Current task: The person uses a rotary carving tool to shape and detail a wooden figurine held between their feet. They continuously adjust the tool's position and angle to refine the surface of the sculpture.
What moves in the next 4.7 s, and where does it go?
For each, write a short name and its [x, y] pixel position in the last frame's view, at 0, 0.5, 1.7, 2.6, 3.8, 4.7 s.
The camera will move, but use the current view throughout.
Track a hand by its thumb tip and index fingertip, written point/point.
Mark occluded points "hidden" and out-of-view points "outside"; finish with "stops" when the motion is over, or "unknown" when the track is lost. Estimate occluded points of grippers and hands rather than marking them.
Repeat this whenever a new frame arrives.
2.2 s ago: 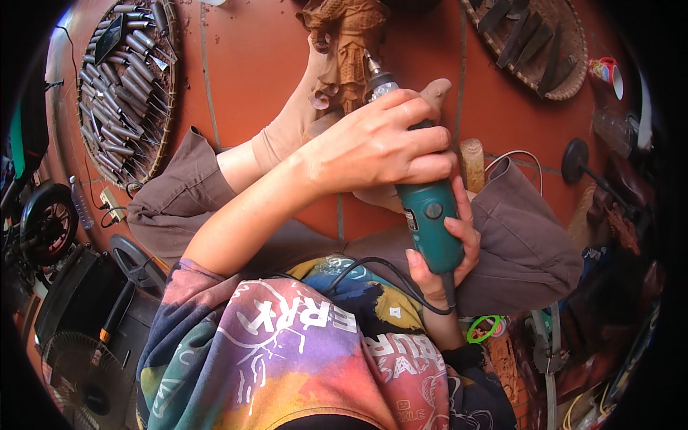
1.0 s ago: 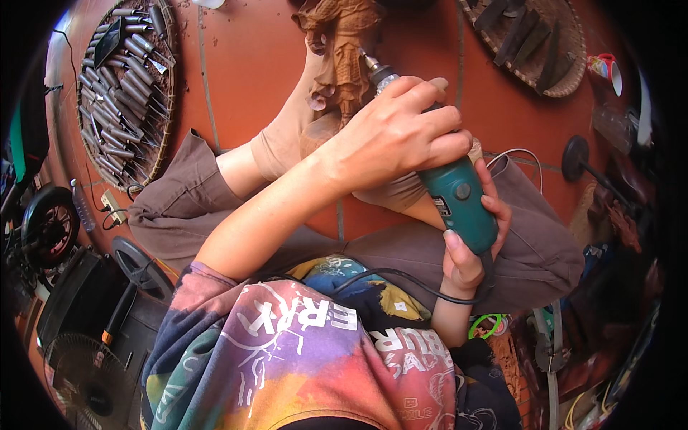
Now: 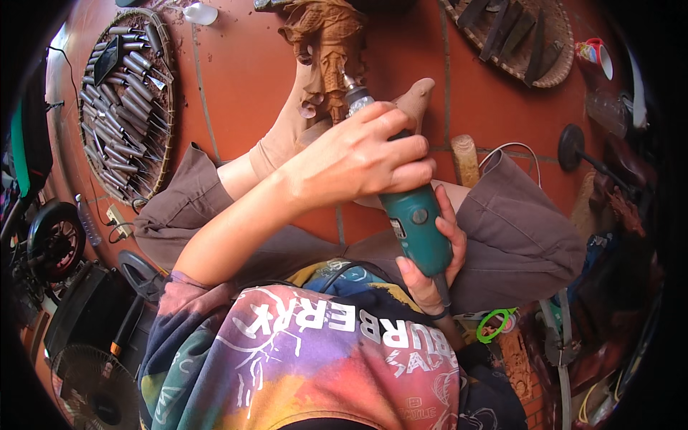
green rotary carving tool: [400, 185] [404, 173] [268, 268] [173, 246] [172, 148] [107, 120]
left hand: [397, 173]/[423, 164] [401, 165]/[427, 158] [269, 213]/[274, 204] [228, 212]/[177, 173] [136, 215]/[116, 168] [44, 258]/[35, 167]
right hand: [397, 264]/[435, 219] [402, 254]/[441, 213] [257, 267]/[235, 268] [154, 245]/[123, 231] [152, 154]/[158, 138] [85, 124]/[94, 108]

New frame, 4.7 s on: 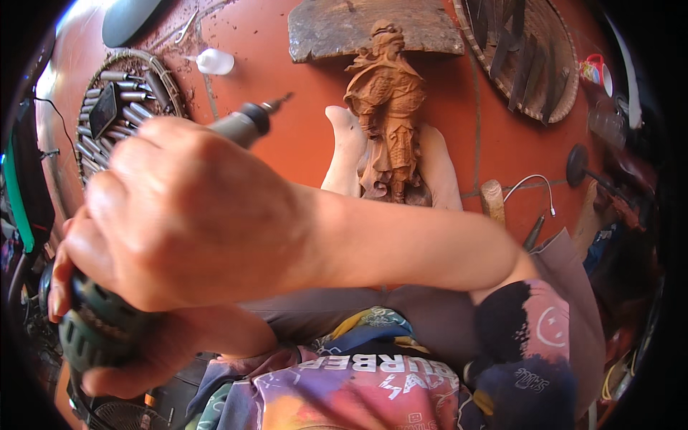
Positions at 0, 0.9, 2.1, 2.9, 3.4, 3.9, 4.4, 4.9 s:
green rotary carving tool: [151, 231] [246, 227] [239, 200] [193, 155] [188, 112] [214, 75] [274, 86] [194, 114]
left hand: [118, 392]/[68, 304] outside/[98, 402] [174, 407]/[60, 340] [53, 311]/[15, 212] unknown
right hand: [122, 241]/[130, 220] [196, 214]/[225, 188] [191, 182]/[229, 155] [159, 133]/[178, 104] [167, 96]/[192, 61] [194, 69]/[251, 5] [240, 86]/[321, 9] [170, 104]/[183, 63]

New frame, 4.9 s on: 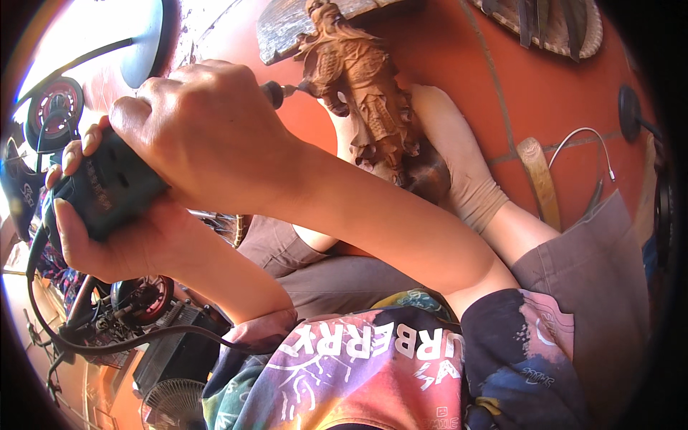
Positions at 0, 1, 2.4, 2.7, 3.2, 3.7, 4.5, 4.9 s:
green rotary carving tool: [163, 150] [183, 198] [214, 251] [220, 243] [237, 221] [223, 213] [218, 203] [214, 197]
left hand: [58, 225]/[56, 180] [116, 296]/[88, 246] [172, 340]/[132, 311] [188, 331]/[141, 272] [199, 282]/[182, 234] [179, 275]/[160, 223] [167, 264]/[153, 211] [161, 258]/[150, 204]
right hand: [146, 150]/[145, 121] [155, 193]/[157, 176] [187, 263]/[187, 242] [202, 247]/[197, 230] [219, 217]/[221, 210] [208, 206]/[211, 195] [206, 197]/[204, 189] [199, 190]/[200, 182]

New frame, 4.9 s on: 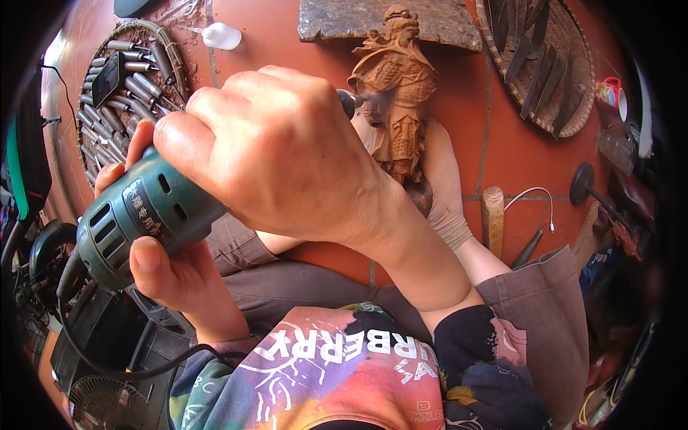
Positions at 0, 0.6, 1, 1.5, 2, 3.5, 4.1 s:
green rotary carving tool: [213, 172] [210, 194] [216, 186] [224, 180] [229, 179] [232, 157] [232, 163]
left hand: [126, 246]/[110, 158] [133, 271]/[111, 189] [146, 252]/[125, 174] [153, 240]/[139, 171] [160, 237]/[149, 170] [151, 209]/[149, 149] [150, 217]/[147, 158]
right hand: [193, 157]/[201, 146] [188, 184]/[195, 170] [202, 170]/[206, 159] [205, 166]/[212, 157] [210, 168]/[215, 158] [203, 153]/[209, 143] [204, 157]/[210, 147]

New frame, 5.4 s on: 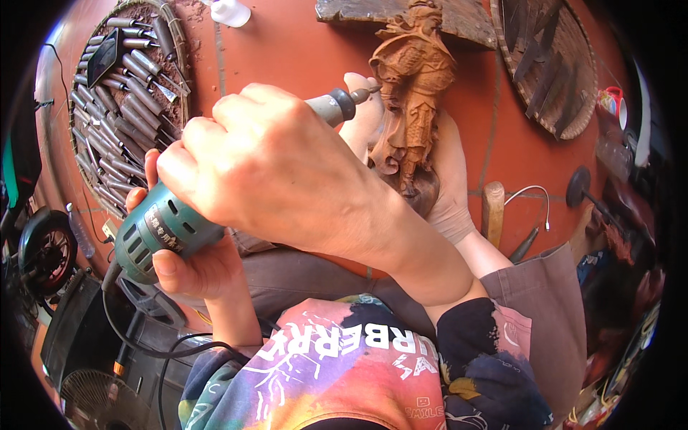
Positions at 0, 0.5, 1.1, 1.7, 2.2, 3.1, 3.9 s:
green rotary carving tool: [228, 183] [217, 241] [296, 393] [570, 323] [558, 337] [555, 326] [560, 293]
carved wooden figurine: [414, 105] [414, 105] [414, 105] [414, 105] [408, 102] [400, 96] [403, 114]
left hand: [155, 256]/[134, 185] [178, 350]/[117, 269] [334, 377]/outside [359, 214]/[373, 182] [368, 165]/[375, 139] [403, 152]/[397, 136] [400, 196]/[418, 161]
right hand: [204, 182]/[204, 168] [180, 265]/[186, 249] [266, 391]/[251, 421] [563, 332]/[601, 307] [548, 342]/[591, 314] [546, 327]/[585, 301] [548, 304]/[590, 263]

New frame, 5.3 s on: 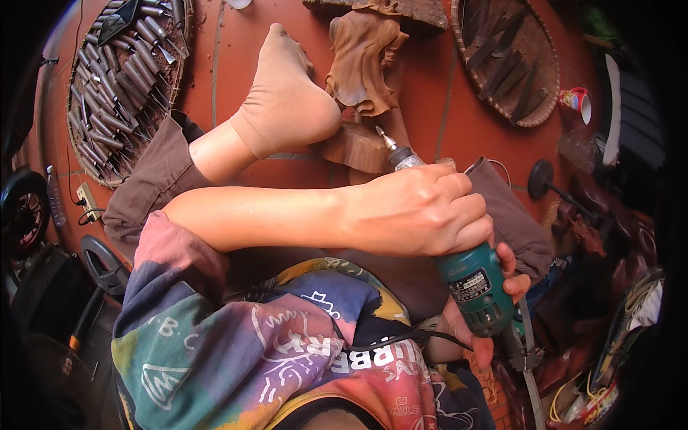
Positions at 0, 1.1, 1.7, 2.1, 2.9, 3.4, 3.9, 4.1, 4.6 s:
green rotary carving tool: [451, 234] [442, 231] [477, 221] [485, 221] [516, 163] [532, 122] [422, 262] [415, 255] [378, 235]
left hand: [450, 227]/[467, 216] [441, 222]/[465, 202] [466, 208]/[482, 187] [480, 206]/[496, 190] [512, 78]/[524, 70] [527, 109]/[533, 97] [439, 256]/[457, 256] [429, 246]/[446, 244] [392, 225]/[408, 218]
right hand: [466, 365]/[512, 289] [453, 330]/[483, 286] [485, 322]/[533, 238] [518, 313]/[538, 227] unknown

